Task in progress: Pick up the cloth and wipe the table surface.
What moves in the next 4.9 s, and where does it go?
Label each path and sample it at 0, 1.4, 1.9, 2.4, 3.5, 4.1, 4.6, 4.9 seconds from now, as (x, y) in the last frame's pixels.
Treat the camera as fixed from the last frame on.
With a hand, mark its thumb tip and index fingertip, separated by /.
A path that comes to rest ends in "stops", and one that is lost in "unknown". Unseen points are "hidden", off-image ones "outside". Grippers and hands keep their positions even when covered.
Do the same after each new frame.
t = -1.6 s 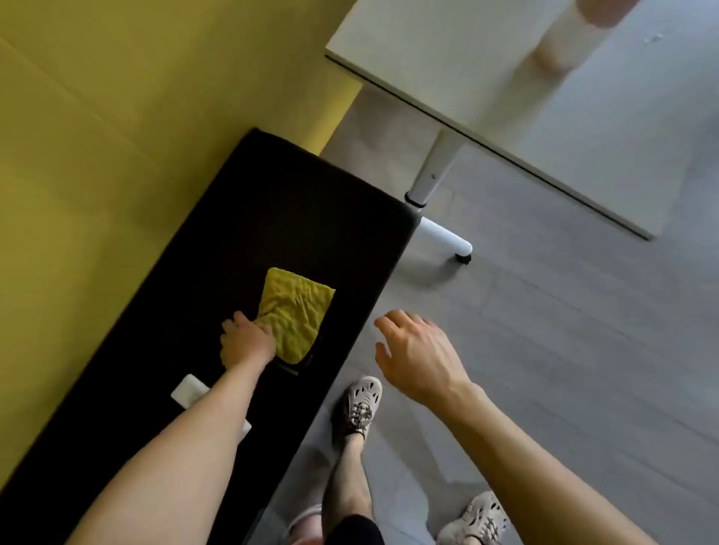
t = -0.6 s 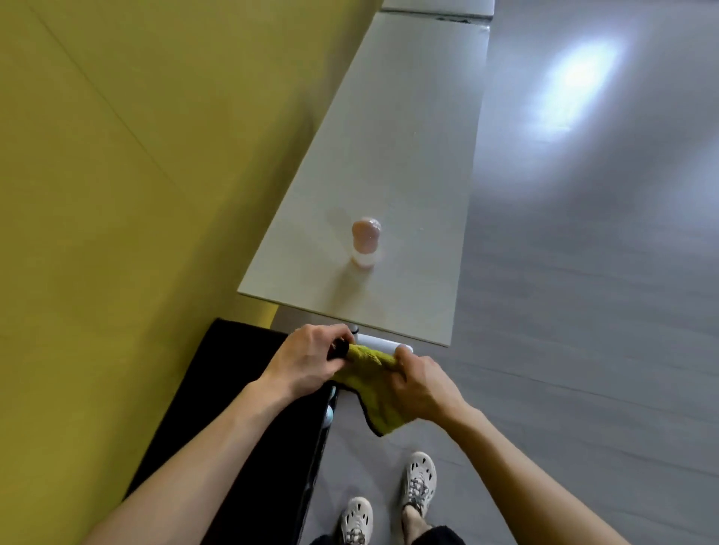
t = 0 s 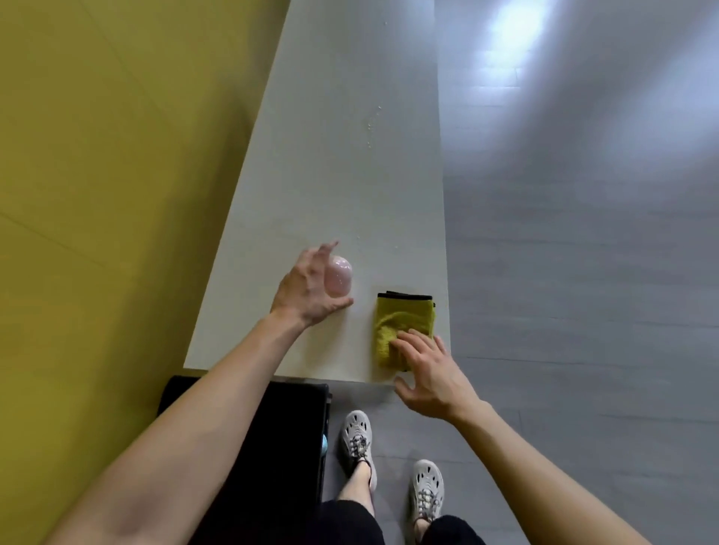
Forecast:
yellow cloth with black trim: (403, 328) (396, 321) (407, 321) (350, 322) (319, 285) (374, 238) (330, 244) (328, 260)
pink and white bottle: (337, 278) (307, 171) stops
left hand: (354, 298)/(336, 246) (329, 275)/(301, 231) (326, 351)/(311, 279) (325, 346)/(310, 273) (282, 344)/(260, 268) stops
right hand: (396, 379)/(392, 344) (363, 333)/(385, 296) (394, 346)/(396, 295) (355, 357)/(335, 313) (327, 309)/(303, 276) (369, 256)/(364, 222) (333, 267)/(317, 233) (313, 284)/(314, 243)

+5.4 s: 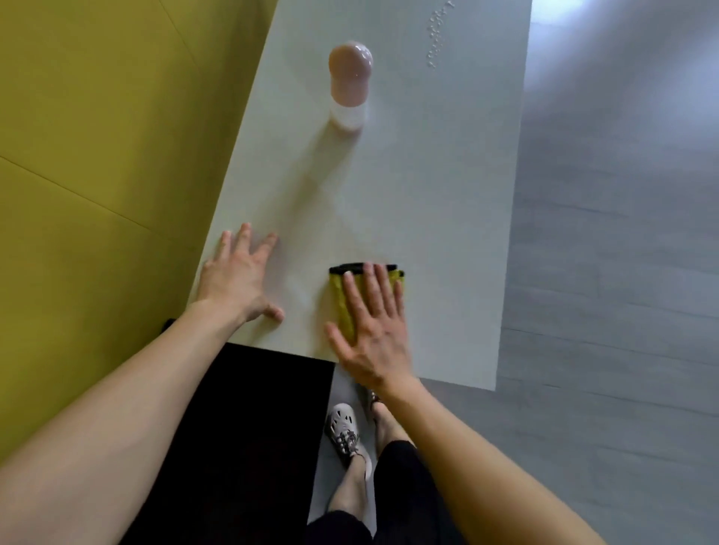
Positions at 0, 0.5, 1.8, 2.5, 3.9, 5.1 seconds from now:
yellow cloth with black trim: (366, 300) (367, 327) (377, 312) (292, 251) (261, 332) (248, 215)
left hand: (294, 319)/(277, 226) (325, 366)/(299, 263) (254, 325)/(205, 272) (249, 324)/(177, 316) (202, 420)/(179, 408) (201, 385)/(178, 343)
right hand: (332, 322)/(351, 269) (341, 355)/(356, 298) (348, 327)/(376, 277) (289, 263)/(259, 234) (265, 361)/(231, 331) (217, 246)/(222, 202)

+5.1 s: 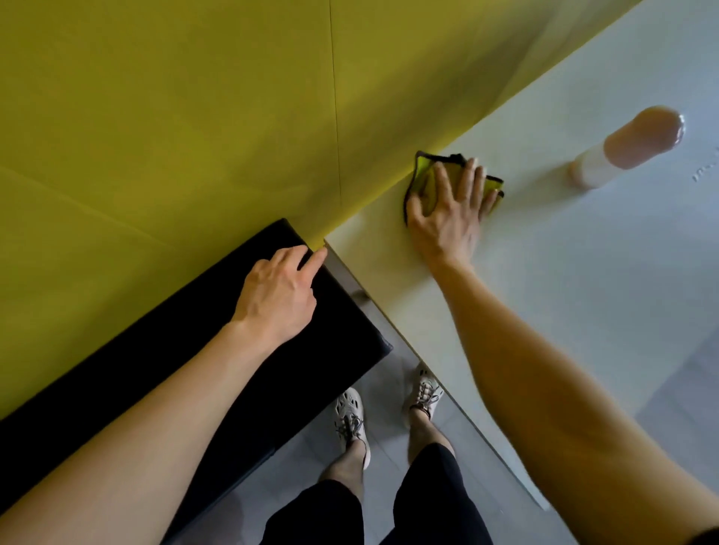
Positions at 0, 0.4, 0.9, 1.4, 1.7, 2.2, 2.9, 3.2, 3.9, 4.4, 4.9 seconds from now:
yellow cloth with black trim: (449, 191) (583, 284) (660, 299) outside (609, 334) (665, 257) (588, 186) (558, 272) (584, 169) (568, 122) (522, 115)
pink and white bottle: (629, 146) (629, 146) (629, 146) (629, 146) (629, 146) (623, 145) (443, 220) (493, 236) (473, 247) stops
left hand: (307, 292)/(316, 246) (365, 274)/(364, 246) (510, 311)/(527, 230) (540, 318)/(557, 210) (549, 319)/(561, 210) (645, 154)/(643, 118) (472, 230)/(451, 199) (519, 256)/(500, 213) (579, 264)/(513, 172) (563, 232)/(490, 152) (565, 229)/(477, 158)
right hand: (408, 196)/(434, 165) (543, 279)/(575, 257) (627, 293)/(653, 270) (702, 256)/outside (607, 362)/(588, 330) (639, 264)/(686, 225) (565, 201)/(583, 155) (546, 301)/(536, 251) (581, 190)/(565, 155) (560, 149)/(548, 109) (520, 139)/(503, 109)

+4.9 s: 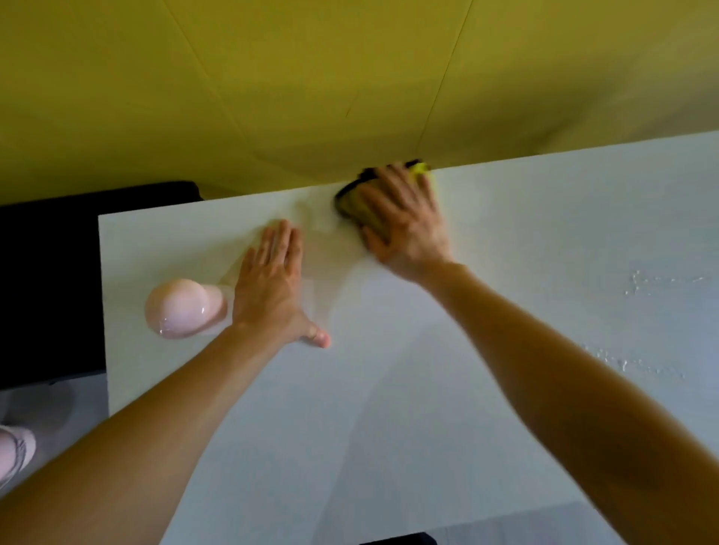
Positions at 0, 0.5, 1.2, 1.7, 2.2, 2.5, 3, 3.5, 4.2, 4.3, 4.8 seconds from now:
yellow cloth with black trim: (382, 202) (339, 217) (387, 222) (367, 276) (416, 300) (621, 222) (609, 243) (619, 297) (549, 406) (434, 449) (433, 453)
left hand: (341, 340)/(289, 221) (342, 340)/(291, 226) (342, 342)/(292, 222) (343, 347)/(291, 225) (333, 359)/(328, 272) (427, 439)/(409, 311) (410, 444)/(399, 313) (415, 439)/(404, 310) (410, 447)/(407, 321) (383, 469)/(407, 345) (371, 488)/(405, 359)
right hand: (365, 225)/(367, 186) (323, 245)/(319, 191) (368, 247)/(370, 200) (338, 304)/(329, 254) (388, 331)/(374, 286) (581, 230)/(609, 191) (578, 254)/(600, 209) (596, 316)/(625, 263) (511, 398)/(547, 365) (391, 469)/(398, 421) (396, 465)/(406, 420)

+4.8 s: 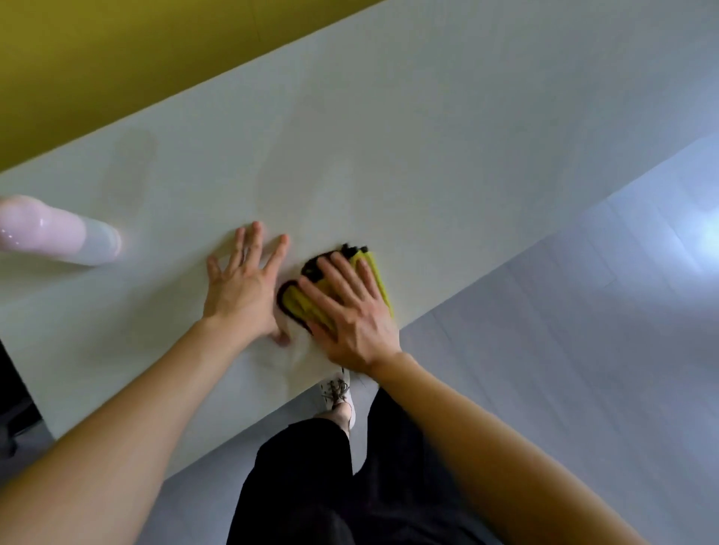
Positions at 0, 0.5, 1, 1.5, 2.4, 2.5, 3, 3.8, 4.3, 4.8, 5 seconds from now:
yellow cloth with black trim: (334, 292) (380, 270) (471, 201) (505, 146) (480, 42) (466, 42) (377, 35) outside outside outside outside
left hand: (297, 345)/(283, 227) (324, 282)/(312, 209) (408, 208)/(402, 104) (401, 207)/(405, 106) (367, 171)/(313, 74) (365, 171)/(305, 82) (363, 162)/(305, 76) (366, 166)/(309, 74) (434, 139)/(379, 47) (487, 120)/(428, 32) (486, 121)/(430, 30)
right hand: (306, 314)/(301, 274) (358, 293)/(347, 254) (447, 214)/(451, 173) (478, 150)/(488, 114) (462, 47)/(467, 15) (434, 49)/(448, 14) (354, 41)/(351, 9) outside (440, 15)/outside (474, 16)/outside outside

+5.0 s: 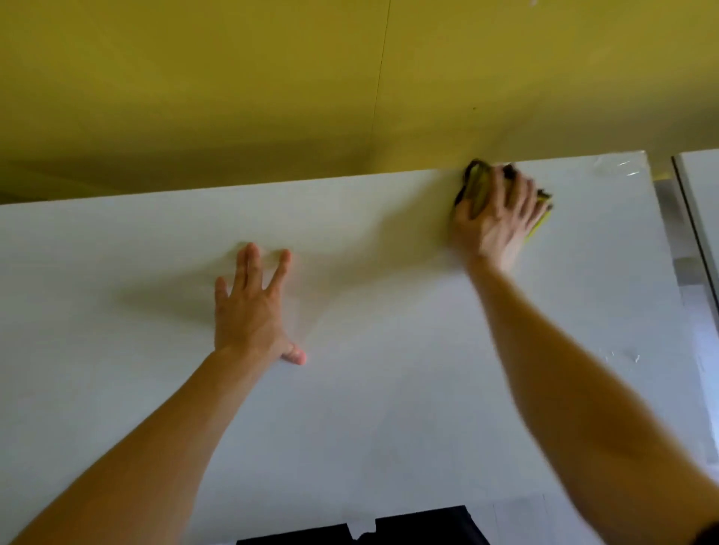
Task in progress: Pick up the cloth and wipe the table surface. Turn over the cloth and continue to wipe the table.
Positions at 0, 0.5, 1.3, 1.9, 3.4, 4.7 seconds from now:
yellow cloth with black trim: (500, 202) (493, 202) (371, 311) (427, 286) (475, 416) (414, 451)
left hand: (317, 357)/(285, 239) (314, 356)/(286, 242) (301, 424)/(276, 308) (297, 422)/(276, 309) (292, 483)/(292, 367) (424, 484)/(378, 456)
right hand: (471, 199)/(499, 168) (460, 195)/(483, 170) (359, 338)/(344, 303) (412, 301)/(400, 272) (452, 419)/(463, 385) (444, 474)/(457, 484)

